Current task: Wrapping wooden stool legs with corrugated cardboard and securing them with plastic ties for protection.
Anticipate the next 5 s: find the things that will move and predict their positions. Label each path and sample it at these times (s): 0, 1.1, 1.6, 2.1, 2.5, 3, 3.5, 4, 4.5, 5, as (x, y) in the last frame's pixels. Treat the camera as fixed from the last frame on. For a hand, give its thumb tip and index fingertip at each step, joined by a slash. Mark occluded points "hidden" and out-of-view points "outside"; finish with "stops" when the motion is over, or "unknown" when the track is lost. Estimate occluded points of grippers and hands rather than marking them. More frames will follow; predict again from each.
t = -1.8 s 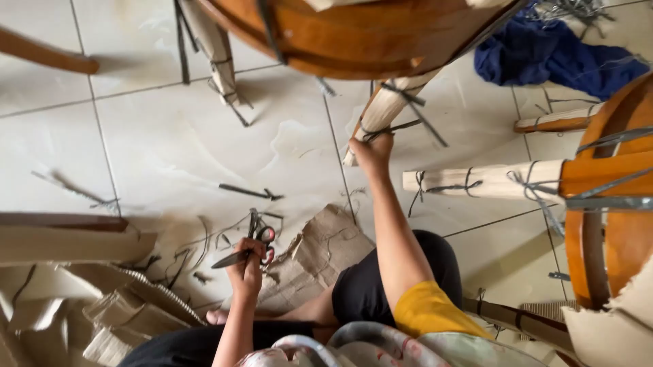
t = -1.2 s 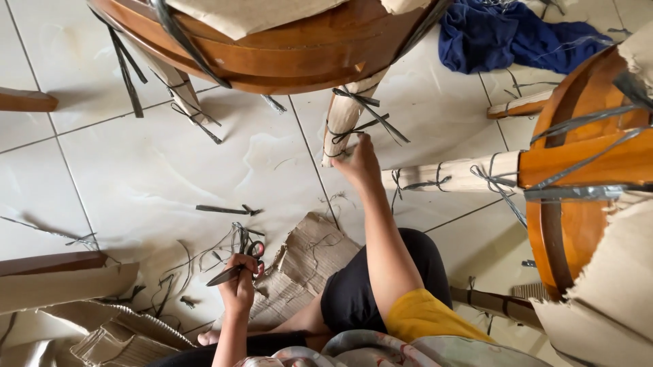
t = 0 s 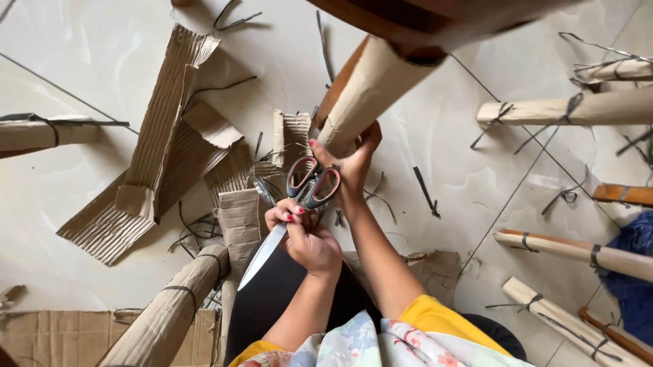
red and black scissors: (296, 207) (316, 208) (403, 255) (445, 295) (433, 293) hidden hidden hidden hidden hidden
long corrugated cardboard strip: (239, 229) (239, 229) (239, 229) (239, 229) (239, 229) (239, 229) (239, 229) (239, 229) (292, 268) (290, 261)
left hand: (293, 209)/(284, 221) (322, 211)/(313, 220) (418, 284)/(432, 292) (451, 322)/(449, 335) (452, 321)/(467, 319) (438, 344)/(450, 339) outside outside (304, 317)/(273, 309) (303, 311)/(276, 300)
right hand: (303, 142)/(369, 114) (361, 179)/(371, 171) (406, 242)/(420, 227) (449, 262)/(457, 232) (431, 323)/(441, 300) (438, 333)/(449, 285) outside outside (354, 357)/(364, 366) (346, 353)/(356, 365)

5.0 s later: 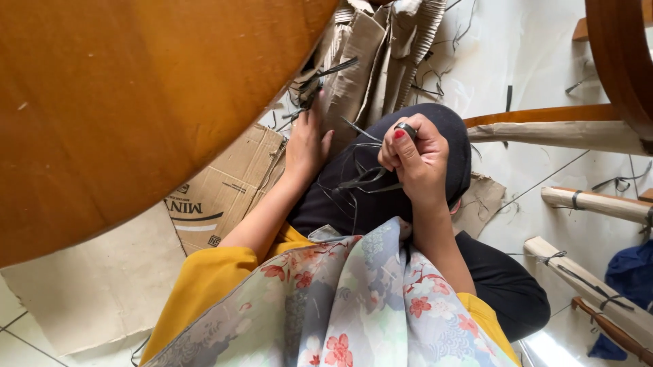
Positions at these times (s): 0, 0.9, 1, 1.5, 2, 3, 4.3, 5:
long corrugated cardboard strip: (347, 87) (389, 77) (426, 100) (578, 299) (524, 250) (546, 240) stops
black plastic tie: (377, 168) (438, 135) (447, 143) (549, 215) (580, 282) (530, 212) (565, 222) hidden
thin black plastic tie: hidden hidden hidden hidden hidden (493, 239) (509, 227) (509, 227)
left hand: (334, 136)/(319, 109) (322, 121)/(325, 131) (335, 126)/(337, 142) (534, 234)/(546, 254) (446, 242)/(453, 241) (481, 216)/(477, 208) outside/(616, 361) outside
right hand: (398, 128)/(397, 148) (436, 129)/(426, 147) (429, 141)/(436, 141) (520, 225)/(539, 193) (541, 249)/(533, 232) (562, 237)/(540, 218) (614, 209)/(618, 203) (574, 181)/(614, 175)

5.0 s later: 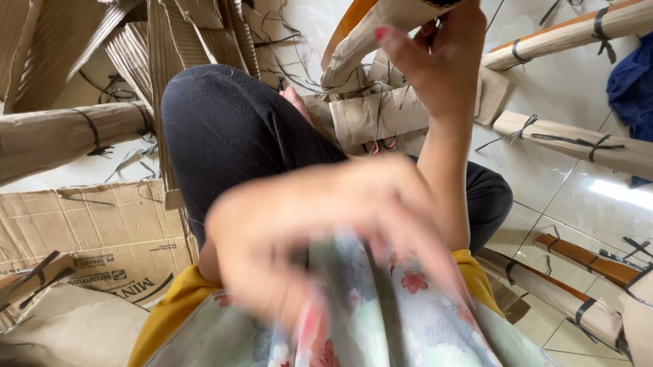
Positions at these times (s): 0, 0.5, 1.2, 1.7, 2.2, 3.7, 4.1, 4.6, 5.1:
black plastic tie: hidden hidden (330, 48) (410, 66) (414, 52) (398, 40) (402, 40) (387, 30) (392, 25)
left hand: (316, 329)/(442, 275) outside (380, 28)/(384, 19) (412, 42)/(424, 28) (414, 42)/(430, 32) (391, 53)/(393, 58) (380, 50)/(376, 40) (345, 1)/(355, 7) outside
right hand: (385, 34)/outside (394, 24)/outside (378, 2)/outside (428, 42)/(425, 27) (400, 88)/(401, 79) (402, 58)/(409, 44) (439, 46)/(412, 37) (381, 83)/(372, 84) (419, 48)/(418, 55)

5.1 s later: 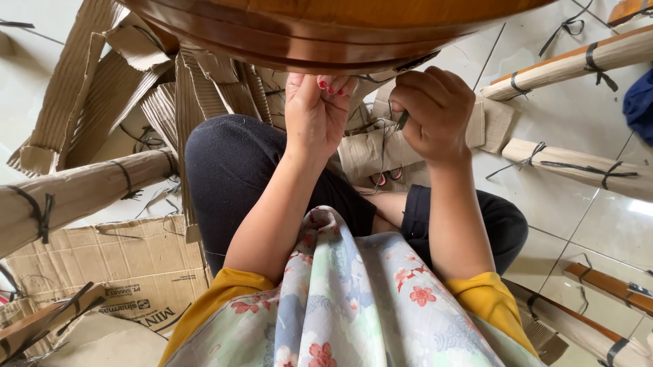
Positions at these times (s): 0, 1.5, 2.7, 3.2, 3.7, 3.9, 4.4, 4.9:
black plastic tie: (372, 81) (396, 83) (378, 75) (382, 73) (383, 77) (379, 81) (375, 84) (375, 85)
left hand: (323, 63)/(317, 67) (377, 95)/(384, 88) (370, 79)/(363, 69) (372, 86)/(332, 53) (376, 82)/(355, 86) (367, 87)/(304, 27) (365, 95)/(312, 24) (356, 100)/(302, 87)
right hand: (399, 96)/(399, 102) (374, 131)/(365, 124) (384, 88)/(382, 85) (391, 85)/(389, 82) (393, 80)/(383, 79) (382, 90)/(381, 84) (372, 95)/(379, 91) (382, 94)/(388, 88)

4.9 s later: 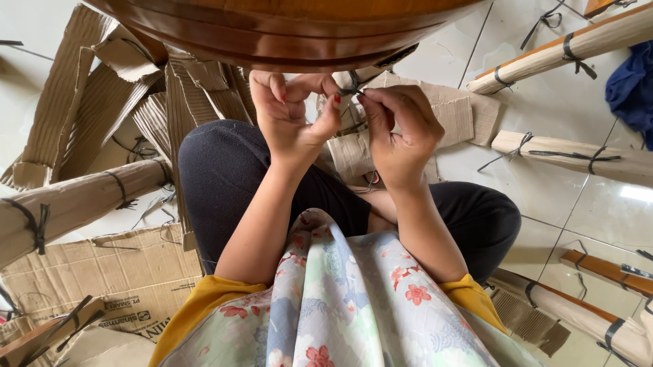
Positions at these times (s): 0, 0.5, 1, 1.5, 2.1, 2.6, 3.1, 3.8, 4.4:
black plastic tie: (354, 89) (357, 85) (359, 81) (358, 76) stops
thin black plastic tie: hidden (376, 146) (376, 146) (370, 142) (377, 102) (381, 96) (369, 101) (354, 108) (337, 121)
left hand: (339, 103)/(285, 94) (329, 100)/(292, 93) (338, 104)/(325, 95) (332, 145)/(320, 130) (303, 105)/(305, 105) (313, 88)/(311, 89) (310, 47)/(315, 47) (317, 99)/(322, 99) (331, 111)/(332, 110)
right hand: (365, 97)/(369, 91) (395, 88)/(394, 90) (391, 93)/(411, 74) (368, 159)/(372, 161) (388, 98)/(385, 96) (396, 87)/(388, 78) (369, 60)/(368, 61) (356, 106)/(359, 99) (342, 131)/(336, 132)

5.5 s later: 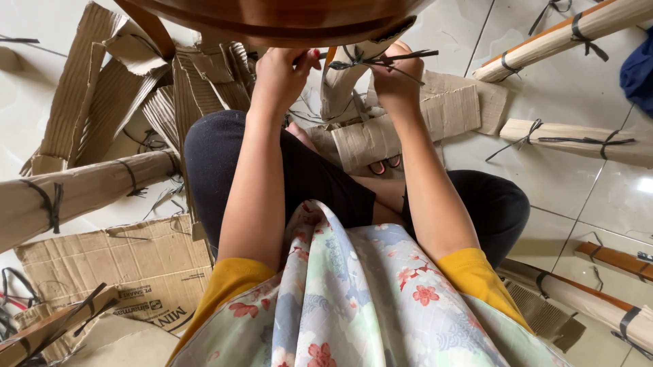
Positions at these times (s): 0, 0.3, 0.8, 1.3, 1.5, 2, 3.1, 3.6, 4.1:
thin black plastic tie: (309, 59) (358, 101) (358, 118) (357, 110) (353, 105) (343, 104) (333, 118) (327, 104) (326, 101)
left hand: (316, 53)/(316, 63) (327, 118)/(323, 113) (355, 106)/(347, 106) (358, 102)/(351, 100) (357, 103)/(352, 101) (349, 101)/(346, 103) (332, 113)/(329, 117) (314, 90)/(321, 105) (311, 82)/(319, 94)
right hand: (367, 55)/(367, 60) (368, 107)/(364, 105) (361, 126)/(358, 125) (356, 119)/(367, 108) (357, 112)/(361, 110) (343, 103)/(344, 105) (338, 122)/(342, 115) (340, 117)/(342, 126) (357, 129)/(340, 123)

